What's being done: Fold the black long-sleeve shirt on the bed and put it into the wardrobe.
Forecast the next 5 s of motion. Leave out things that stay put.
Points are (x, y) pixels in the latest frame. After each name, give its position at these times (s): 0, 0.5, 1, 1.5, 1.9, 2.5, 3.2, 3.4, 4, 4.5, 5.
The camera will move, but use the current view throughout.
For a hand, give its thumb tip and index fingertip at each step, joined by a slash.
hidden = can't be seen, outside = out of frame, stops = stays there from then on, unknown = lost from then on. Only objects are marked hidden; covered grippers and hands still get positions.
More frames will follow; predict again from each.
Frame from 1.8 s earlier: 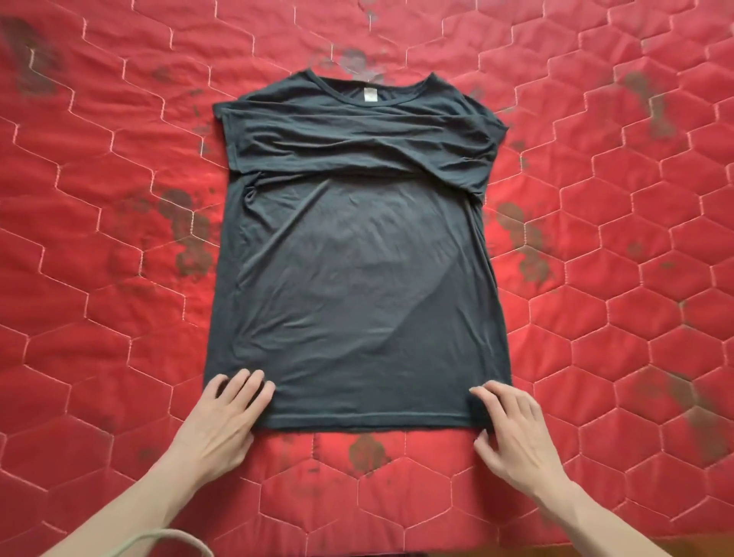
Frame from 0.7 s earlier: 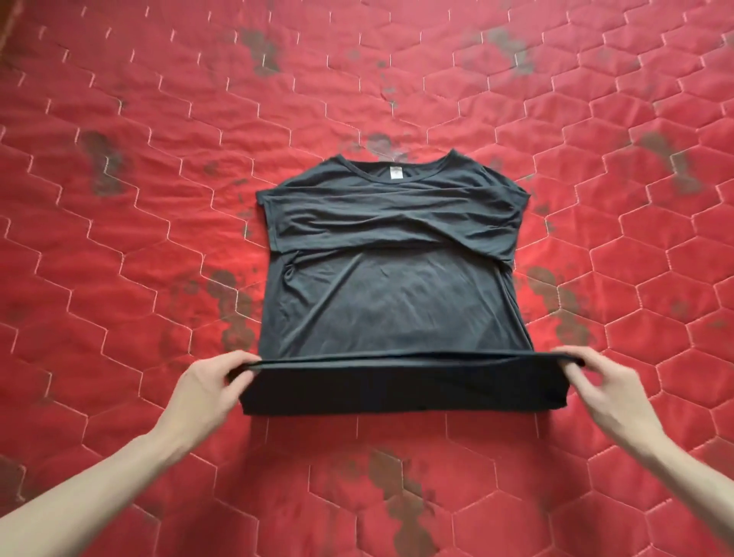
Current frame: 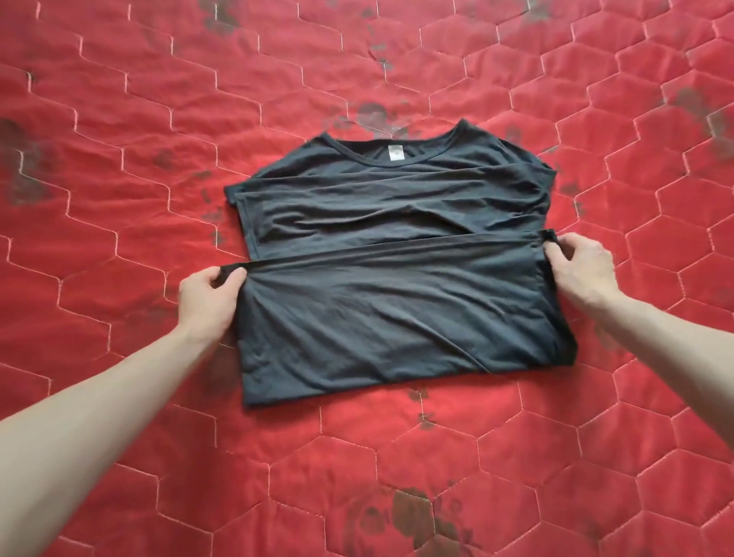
black long-sleeve shirt: (396, 266) (392, 260) (398, 260) (415, 328) (424, 330) (407, 294) (403, 285) (403, 289) (407, 285) (401, 288) (333, 280)
left hand: (241, 268)/(240, 284) (317, 409)/(313, 371) (278, 388)/(287, 375) (226, 506)/(272, 464) (249, 422)/(268, 413) (245, 260)/(238, 263) (376, 285)/(367, 249) (349, 287)/(323, 243) (396, 315)/(388, 269) (499, 310)/(482, 279) (377, 254)/(374, 244)
right hand: (547, 243)/(547, 250) (518, 376)/(519, 317) (564, 361)/(530, 326) (639, 455)/(592, 417) (632, 384)/(613, 380) (574, 220)/(567, 225) (424, 271)/(420, 238) (469, 261)/(479, 227) (556, 271)/(587, 262) (533, 282)/(539, 271) (393, 266)/(375, 241)

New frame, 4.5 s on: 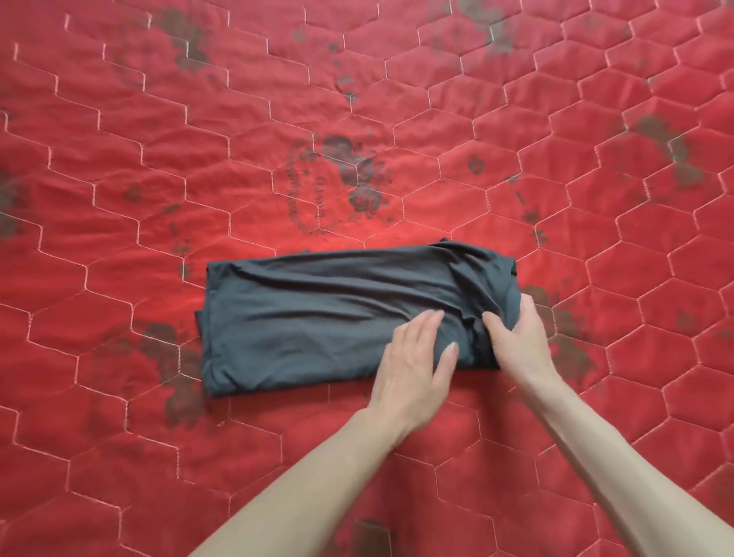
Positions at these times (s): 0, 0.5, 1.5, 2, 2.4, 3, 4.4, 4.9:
black long-sleeve shirt: (361, 318) (288, 317) (282, 323) (290, 321) (292, 320) (301, 335) hidden hidden
left hand: (450, 344)/(437, 311) (325, 294)/(325, 282) (193, 320)/(192, 310) (269, 326)/(252, 285) (262, 312)/(235, 273) (255, 326)/(248, 340) unknown
right hand: (487, 314)/(493, 303) (330, 312)/(320, 283) (316, 324)/(331, 285) (315, 322)/(334, 283) (306, 296)/(327, 255) (331, 325)/(340, 323) unknown

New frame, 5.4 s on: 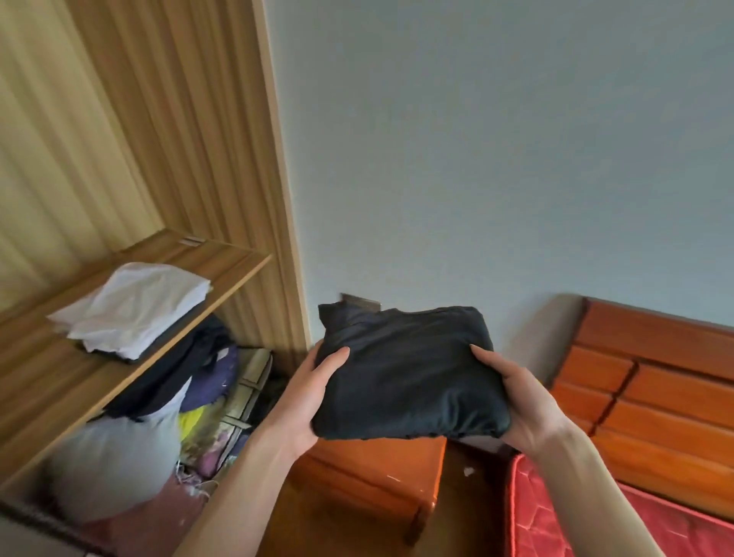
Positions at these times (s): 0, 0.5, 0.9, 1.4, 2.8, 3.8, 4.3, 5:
black long-sleeve shirt: (407, 373) (312, 301) (225, 299) (137, 280) (126, 302) stops
left hand: (351, 346)/(348, 336) (263, 289)/(251, 286) (166, 294)/(151, 303) (75, 290)/(61, 291) (111, 300)/(83, 306) outside outside unknown
right hand: (466, 350)/(446, 355) (348, 265)/(339, 277) (251, 267)/(245, 273) (163, 245)/(159, 238) (137, 286)/(132, 275) outside/(8, 332) outside unknown

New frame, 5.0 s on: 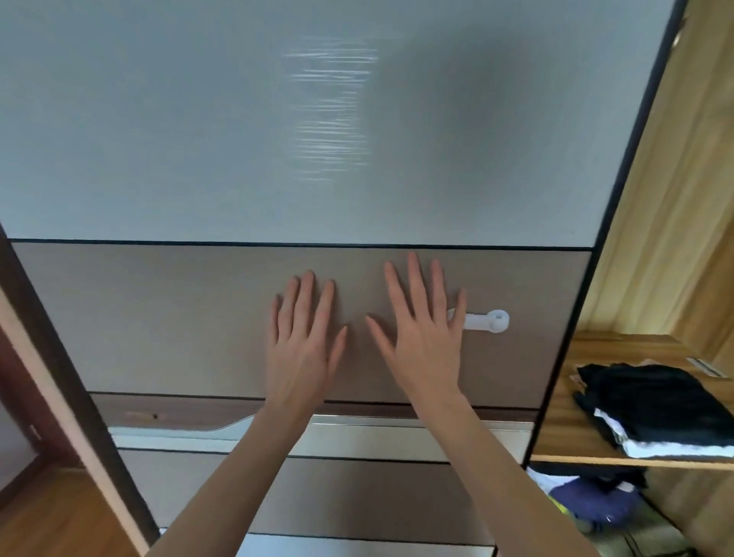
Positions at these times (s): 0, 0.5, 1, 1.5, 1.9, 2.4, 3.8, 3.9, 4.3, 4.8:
sliding wardrobe door: (315, 287) (308, 284) (362, 287) (443, 288) (513, 289) (601, 294) outside outside outside outside
left hand: (338, 321)/(319, 283) (365, 324)/(345, 284) (438, 333)/(427, 289) (529, 336)/(521, 292) (613, 339)/(611, 294) (661, 337)/(662, 292) outside outside outside outside
right hand: (378, 311)/(400, 264) (397, 314)/(425, 267) (472, 318)/(508, 271) (566, 321)/(604, 273) (651, 323)/(696, 275) outside outside outside outside outside

